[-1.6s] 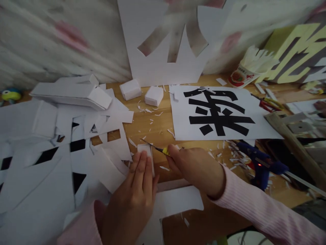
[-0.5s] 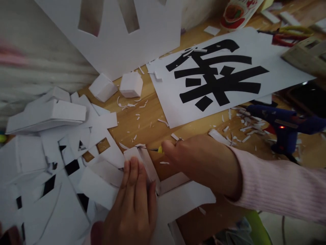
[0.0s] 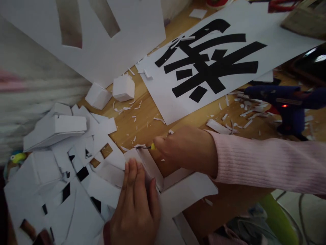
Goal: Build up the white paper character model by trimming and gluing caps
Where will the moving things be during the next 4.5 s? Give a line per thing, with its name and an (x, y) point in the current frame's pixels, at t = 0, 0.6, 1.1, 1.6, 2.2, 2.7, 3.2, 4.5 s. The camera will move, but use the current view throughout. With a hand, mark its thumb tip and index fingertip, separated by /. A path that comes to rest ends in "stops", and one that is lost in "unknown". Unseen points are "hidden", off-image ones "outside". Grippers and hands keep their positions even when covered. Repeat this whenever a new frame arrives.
white paper 3D character model: (163, 203) (164, 201) (165, 201) (164, 201) (165, 216) hidden (130, 204) hidden
yellow utility knife: (153, 146) (153, 145) (154, 145) (174, 140) (212, 132) (231, 142) (235, 140) hidden
left hand: (149, 181)/(140, 165) (149, 182)/(142, 163) (149, 181)/(142, 162) (150, 180)/(143, 165) (144, 182)/(113, 162) unknown

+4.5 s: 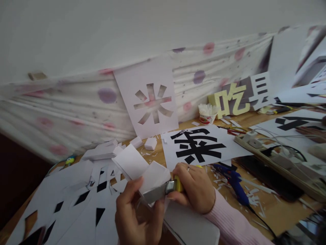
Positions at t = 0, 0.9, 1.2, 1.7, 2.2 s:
white paper 3D character model: (155, 187) (158, 187) (156, 188) (159, 191) (148, 191)
yellow utility knife: (176, 184) (180, 181) (181, 179) (186, 165) (186, 193)
left hand: (157, 194)/(139, 180) (161, 191)/(150, 185) (161, 191)/(151, 188) (159, 196)/(144, 189) (148, 205)/(133, 192)
right hand: (170, 201)/(173, 181) (175, 198)/(175, 179) (176, 195)/(176, 176) (185, 168)/(183, 165) (185, 214)/(179, 192)

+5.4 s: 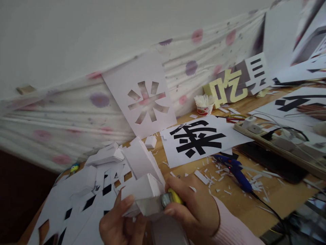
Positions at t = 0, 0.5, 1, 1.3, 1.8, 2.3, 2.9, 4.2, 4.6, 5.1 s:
white paper 3D character model: hidden (151, 199) (154, 192) (155, 198) (156, 200) (155, 203) (153, 200) (142, 198) (145, 196) (140, 203)
yellow utility knife: (173, 197) (178, 172) (192, 200) (196, 208) (200, 207) (193, 191) (200, 173) (206, 213) (202, 231) (200, 237)
right hand: (166, 216)/(165, 197) (166, 181)/(177, 177) (177, 225)/(187, 199) (180, 239)/(189, 204) (185, 235)/(195, 202) (179, 212)/(194, 191) (193, 174)/(207, 183) (198, 211)/(204, 222) (189, 236)/(194, 226) outside/(196, 229)

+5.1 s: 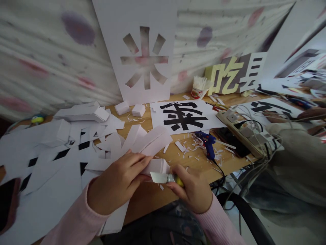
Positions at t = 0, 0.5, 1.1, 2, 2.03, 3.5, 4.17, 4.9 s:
white paper 3D character model: (128, 152) (128, 152) (131, 154) (134, 153) (135, 153) (131, 155) (135, 157) (136, 158)
yellow utility knife: (177, 180) (179, 177) (196, 164) (182, 175) (183, 175) (203, 177) (187, 180) (185, 184)
left hand: (144, 167)/(154, 159) (148, 172)/(154, 160) (141, 173)/(155, 167) (148, 169)/(159, 163) (148, 169)/(159, 163) (145, 176)/(157, 167) (156, 172)/(163, 157) (154, 173)/(160, 153)
right hand: (166, 184)/(172, 176) (168, 183)/(173, 173) (186, 163)/(190, 161) (172, 179)/(177, 172) (172, 178)/(177, 172) (194, 175)/(197, 177) (175, 182)/(187, 179) (173, 186)/(184, 184)

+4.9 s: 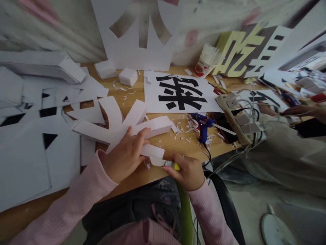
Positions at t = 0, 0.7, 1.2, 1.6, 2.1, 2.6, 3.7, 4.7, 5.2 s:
white paper 3D character model: (120, 135) (119, 135) (118, 135) (119, 135) (120, 135) (119, 136) (118, 136) (124, 119) (132, 105)
yellow utility knife: (175, 165) (175, 161) (177, 160) (176, 158) (176, 167) (174, 167) (178, 165) (210, 159) (226, 176)
left hand: (142, 152)/(152, 132) (144, 151)/(153, 138) (145, 152)/(151, 140) (146, 151)/(152, 141) (146, 152)/(152, 142) (144, 151)/(150, 142) (147, 153)/(150, 142) (126, 137)/(139, 112) (118, 144)/(127, 124)
right hand: (163, 168)/(174, 164) (163, 162)/(173, 159) (166, 159)/(178, 161) (166, 155)/(177, 157) (165, 167)/(175, 167) (161, 168)/(175, 167) (169, 163)/(178, 165) (195, 151)/(196, 159) unknown

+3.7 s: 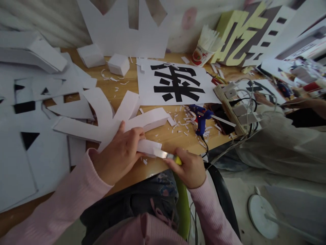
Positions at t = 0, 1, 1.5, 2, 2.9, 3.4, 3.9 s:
white paper 3D character model: (110, 132) (110, 111) (117, 92) (49, 69) (115, 122) (114, 122) hidden
yellow utility knife: (176, 159) (211, 153) (228, 171) (257, 201) (160, 171) (153, 176) hidden
left hand: (143, 149)/(146, 137) (115, 134)/(129, 102) unknown
right hand: (167, 159)/(176, 159) (195, 145)/(196, 153) unknown

